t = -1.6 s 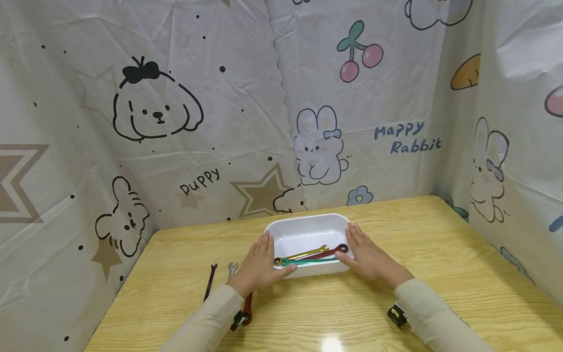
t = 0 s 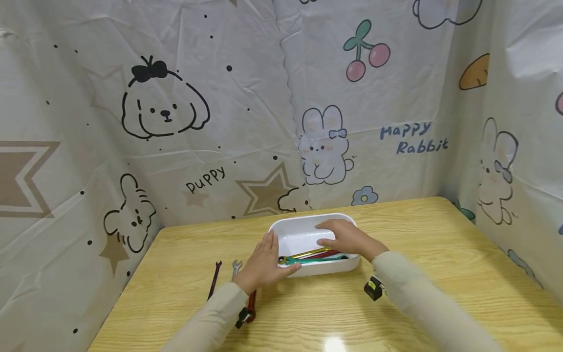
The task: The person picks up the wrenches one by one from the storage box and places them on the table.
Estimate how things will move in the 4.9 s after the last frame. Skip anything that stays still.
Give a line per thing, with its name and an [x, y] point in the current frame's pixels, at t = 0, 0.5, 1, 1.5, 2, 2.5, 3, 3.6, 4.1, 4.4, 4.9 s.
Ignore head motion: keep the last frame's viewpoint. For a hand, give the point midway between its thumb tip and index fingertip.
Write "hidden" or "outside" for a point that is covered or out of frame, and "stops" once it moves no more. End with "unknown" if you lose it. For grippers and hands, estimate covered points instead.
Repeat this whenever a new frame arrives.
gold wrench: [306, 254] [306, 254] [306, 254] [306, 254] [305, 255] [306, 252] [307, 253] [308, 242] [319, 225] [343, 221] [380, 240]
right hand: [315, 234] [307, 242] [306, 246] [308, 249] [310, 251] [311, 251] [312, 250] [313, 242] [324, 230] [343, 226] [377, 245]

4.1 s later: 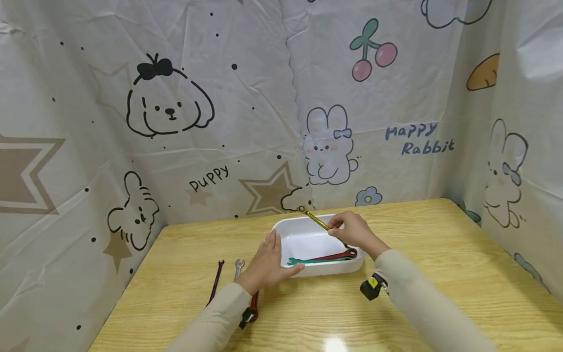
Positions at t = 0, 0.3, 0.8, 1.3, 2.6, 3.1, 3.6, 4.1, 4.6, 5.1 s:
gold wrench: [323, 225] [348, 222] [384, 242] [392, 265] [395, 270] stops
right hand: [327, 230] [347, 226] [381, 246] [389, 267] [394, 275] [394, 276] [394, 276] [390, 258] [366, 237] [335, 234]

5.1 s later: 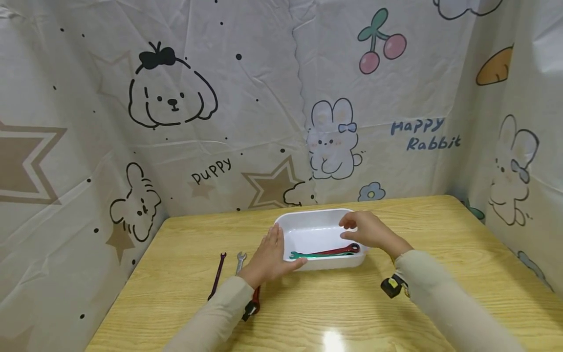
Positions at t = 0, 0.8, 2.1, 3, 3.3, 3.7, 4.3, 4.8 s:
green wrench: [322, 256] [322, 256] [321, 252] [323, 250] [322, 245] [325, 228] [348, 214] [386, 222]
right hand: [338, 230] [316, 249] [319, 250] [319, 249] [319, 243] [321, 227] [344, 213] [380, 219]

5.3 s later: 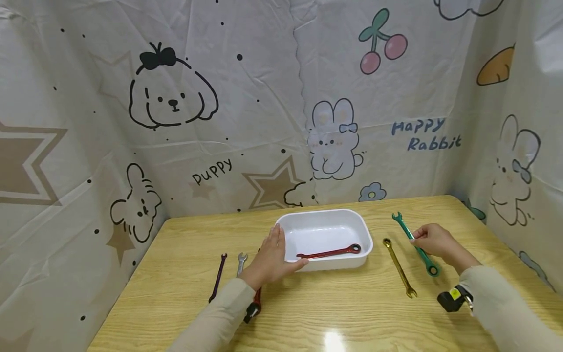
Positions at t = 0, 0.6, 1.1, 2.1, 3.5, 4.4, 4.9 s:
green wrench: [414, 242] [422, 260] [420, 263] [419, 264] [422, 260] stops
right hand: [409, 239] [413, 256] [413, 258] [413, 258] [390, 236] [331, 232] [320, 244]

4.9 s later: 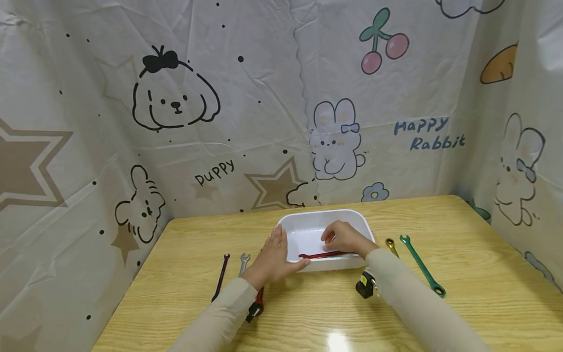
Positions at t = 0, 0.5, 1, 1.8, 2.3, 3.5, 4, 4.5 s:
red wrench: [331, 253] [330, 255] [330, 254] [330, 253] [330, 252] [338, 225] [378, 221] [420, 231]
right hand: [322, 244] [327, 253] [327, 253] [327, 253] [327, 253] [333, 224] [370, 218] [411, 227]

